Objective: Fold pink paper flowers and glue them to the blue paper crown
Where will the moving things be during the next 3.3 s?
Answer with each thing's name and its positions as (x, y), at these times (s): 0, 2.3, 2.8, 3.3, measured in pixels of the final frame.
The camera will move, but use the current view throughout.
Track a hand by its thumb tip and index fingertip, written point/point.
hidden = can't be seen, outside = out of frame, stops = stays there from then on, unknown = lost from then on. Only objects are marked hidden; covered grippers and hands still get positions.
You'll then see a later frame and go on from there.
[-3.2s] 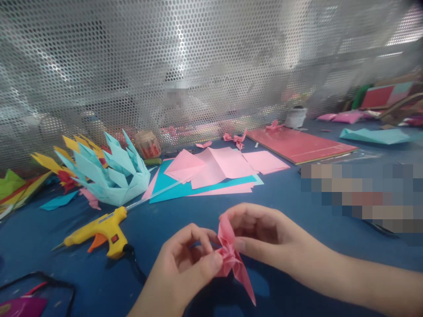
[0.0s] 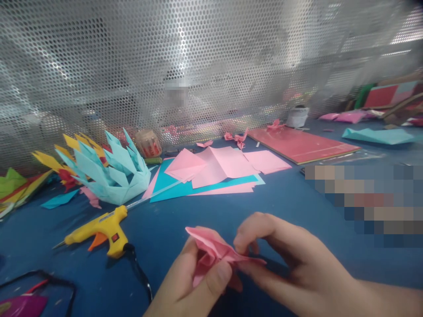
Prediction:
right hand: (246, 258)/(243, 261) (233, 266)/(228, 228) (230, 262)/(229, 232) (234, 270)/(228, 228)

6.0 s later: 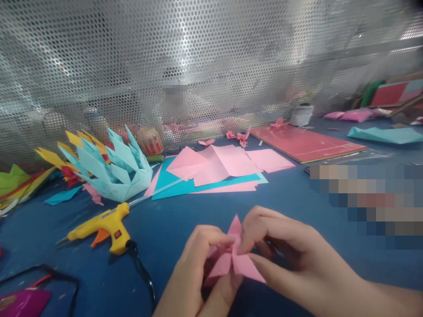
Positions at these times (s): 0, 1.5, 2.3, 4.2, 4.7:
pink origami flower: (233, 257) (236, 254) (233, 241) (240, 250) (239, 251)
left hand: (245, 268)/(239, 245) (221, 262)/(229, 269) (230, 260)/(228, 270) unknown
right hand: (238, 257)/(242, 265) (246, 255)/(234, 264) (238, 254)/(235, 267) (253, 257)/(247, 276) (249, 271)/(246, 283)

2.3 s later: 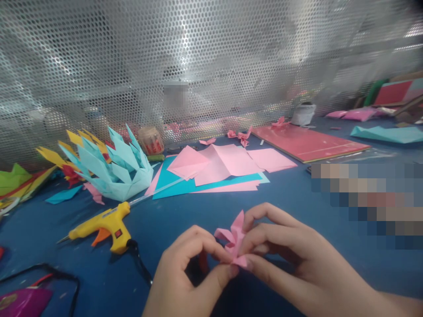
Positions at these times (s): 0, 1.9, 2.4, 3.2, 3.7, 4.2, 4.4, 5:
pink origami flower: (235, 241) (242, 251) (241, 252) (239, 261) (242, 276) (249, 283) (248, 288) (251, 279)
right hand: (240, 255)/(237, 268) (256, 258)/(250, 278) (251, 272)/(249, 285) (251, 243)/(243, 244) (248, 241)/(244, 249) (249, 248)/(242, 250) (248, 260)/(238, 260) (254, 245)/(265, 253)

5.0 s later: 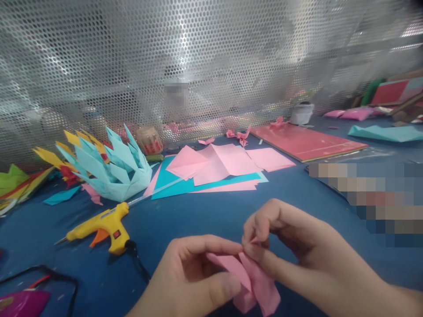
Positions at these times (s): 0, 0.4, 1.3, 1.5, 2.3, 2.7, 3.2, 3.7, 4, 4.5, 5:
pink origami flower: (250, 278) (250, 290) (239, 260) (238, 251) (238, 267) (218, 240) (223, 244) (223, 251) (223, 229) (224, 245) (224, 262)
left hand: (248, 278)/(247, 253) (256, 290)/(243, 267) (230, 252)/(220, 251) (214, 228)/(221, 229) (225, 233)/(229, 247) (203, 219)/(202, 225) (232, 243)/(224, 232) (236, 245)/(233, 234) (231, 243)/(223, 226) (218, 239)/(219, 240) (224, 251)/(220, 241)
right hand: (253, 245)/(264, 252) (262, 263)/(278, 278) (247, 249)/(235, 260) (240, 231)/(236, 231) (235, 247)/(233, 235) (239, 235)/(242, 225) (234, 244)/(239, 230) (232, 249)/(232, 242) (236, 228)/(240, 217) (233, 259)/(225, 232) (244, 283)/(227, 268)

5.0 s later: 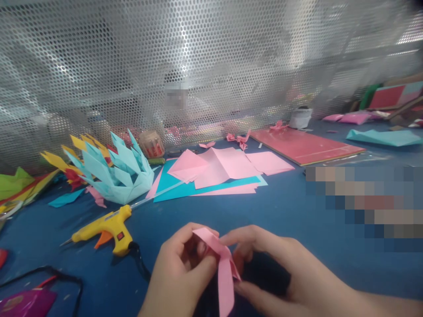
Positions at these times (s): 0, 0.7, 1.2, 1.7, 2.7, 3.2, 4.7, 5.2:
pink origami flower: (223, 262) (231, 256) (228, 242) (225, 254) (234, 269) (232, 259) (225, 312) outside
left hand: (223, 251)/(220, 242) (227, 256)/(222, 244) (229, 247)/(219, 223) (204, 223)/(215, 230) (231, 249)/(244, 249) (235, 259)/(239, 258) outside outside
right hand: (241, 281)/(226, 267) (242, 269)/(220, 262) (236, 234)/(224, 237) (238, 240)/(227, 244) (234, 248)/(229, 243) (238, 245)/(233, 252) (56, 262)/(77, 251) unknown

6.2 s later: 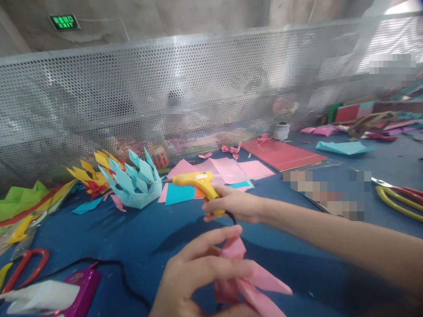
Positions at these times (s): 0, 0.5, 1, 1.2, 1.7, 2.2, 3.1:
pink origami flower: (243, 275) (184, 216) stops
yellow hot glue gun: (200, 184) (229, 192) (228, 201) (227, 204) stops
left hand: (258, 312)/(255, 270) (190, 215)/(182, 206) stops
right hand: (199, 208)/(195, 200) (218, 201)/(231, 208) (220, 217)/(229, 213) (220, 219)/(229, 219) (221, 220)/(235, 226) (223, 219)/(234, 223) (226, 219)/(234, 225)

